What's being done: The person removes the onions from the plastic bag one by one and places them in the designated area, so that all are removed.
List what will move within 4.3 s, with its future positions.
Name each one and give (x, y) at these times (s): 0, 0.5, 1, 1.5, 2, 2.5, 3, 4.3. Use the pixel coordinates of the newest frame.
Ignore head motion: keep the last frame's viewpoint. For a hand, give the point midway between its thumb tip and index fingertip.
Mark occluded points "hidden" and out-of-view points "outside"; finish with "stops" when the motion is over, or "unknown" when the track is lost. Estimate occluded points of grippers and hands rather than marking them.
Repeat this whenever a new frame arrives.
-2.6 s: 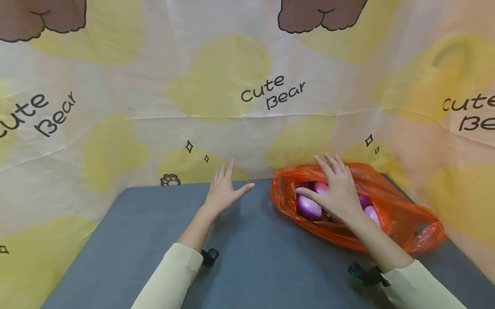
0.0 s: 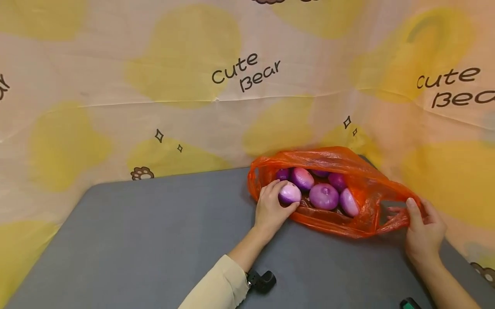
purple onion with a white patch: (290, 194) (291, 190) (230, 183) (191, 174) (179, 184) (176, 187) (177, 197) (171, 193)
left hand: (291, 192) (290, 190) (228, 184) (187, 173) (173, 180) (167, 183) (160, 191) (171, 187)
right hand: (406, 196) (405, 200) (404, 200) (401, 201) stops

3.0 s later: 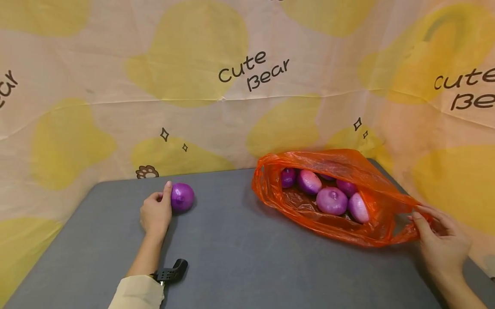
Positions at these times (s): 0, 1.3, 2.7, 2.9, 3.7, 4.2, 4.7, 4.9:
purple onion with a white patch: (181, 197) (175, 194) (170, 199) stops
left hand: (164, 192) (175, 187) (299, 163) (319, 167) (341, 198) (342, 206) (340, 207) (337, 206)

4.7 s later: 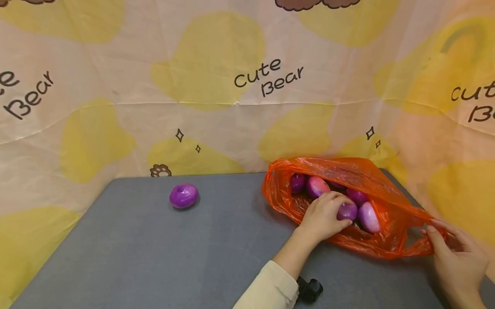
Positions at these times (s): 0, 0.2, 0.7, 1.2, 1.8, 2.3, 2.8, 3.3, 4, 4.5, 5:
light purple onion: (344, 211) (343, 210) (341, 212) (339, 209) (321, 180) (283, 163) (238, 166) (214, 166) (217, 184) (216, 190) (217, 191)
left hand: (349, 214) (346, 213) (343, 215) (340, 211) (322, 180) (283, 163) (238, 166) (214, 167) (216, 184) (216, 191) (216, 185)

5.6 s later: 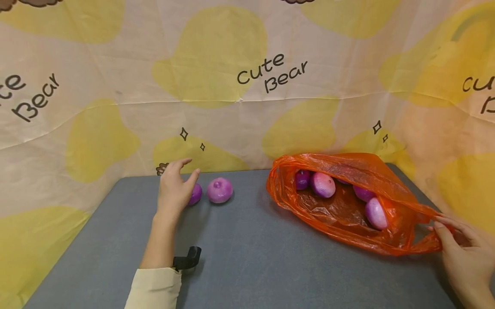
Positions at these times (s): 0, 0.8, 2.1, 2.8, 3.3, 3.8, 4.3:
left hand: (192, 165) (227, 161) (328, 156) (328, 179) (329, 185) (326, 190) (328, 192)

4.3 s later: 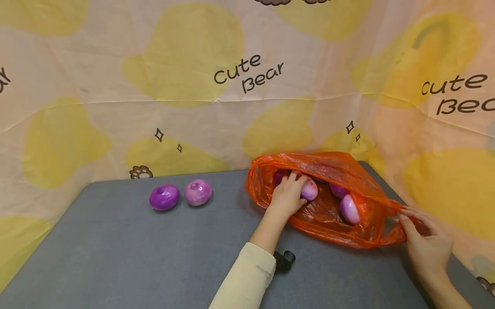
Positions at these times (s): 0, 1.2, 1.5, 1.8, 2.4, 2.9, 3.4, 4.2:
dark purple onion with a pale end: (308, 190) (314, 197) (316, 198) (315, 198) (306, 192) (286, 185) (237, 181) (232, 193)
left hand: (306, 190) (316, 196) (318, 200) (317, 199) (308, 190) (285, 182) (237, 176) (229, 185)

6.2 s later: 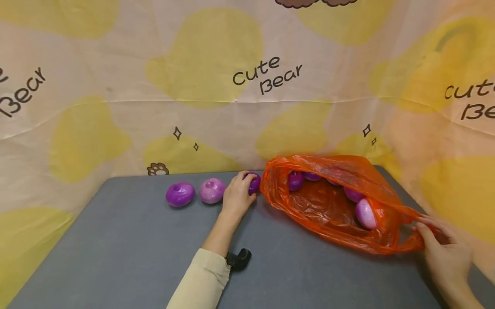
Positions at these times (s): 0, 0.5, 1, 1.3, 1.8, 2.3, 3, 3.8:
light purple onion: (213, 191) (205, 191) stops
dark purple onion with a pale end: (251, 183) (238, 185) (235, 186) stops
left hand: (253, 186) (239, 188) (237, 186) (236, 184) (255, 170) (313, 184) (362, 206) (376, 213)
right hand: (415, 219) (415, 219) (415, 218) (415, 218) (424, 217) (437, 216) (443, 219) (438, 218)

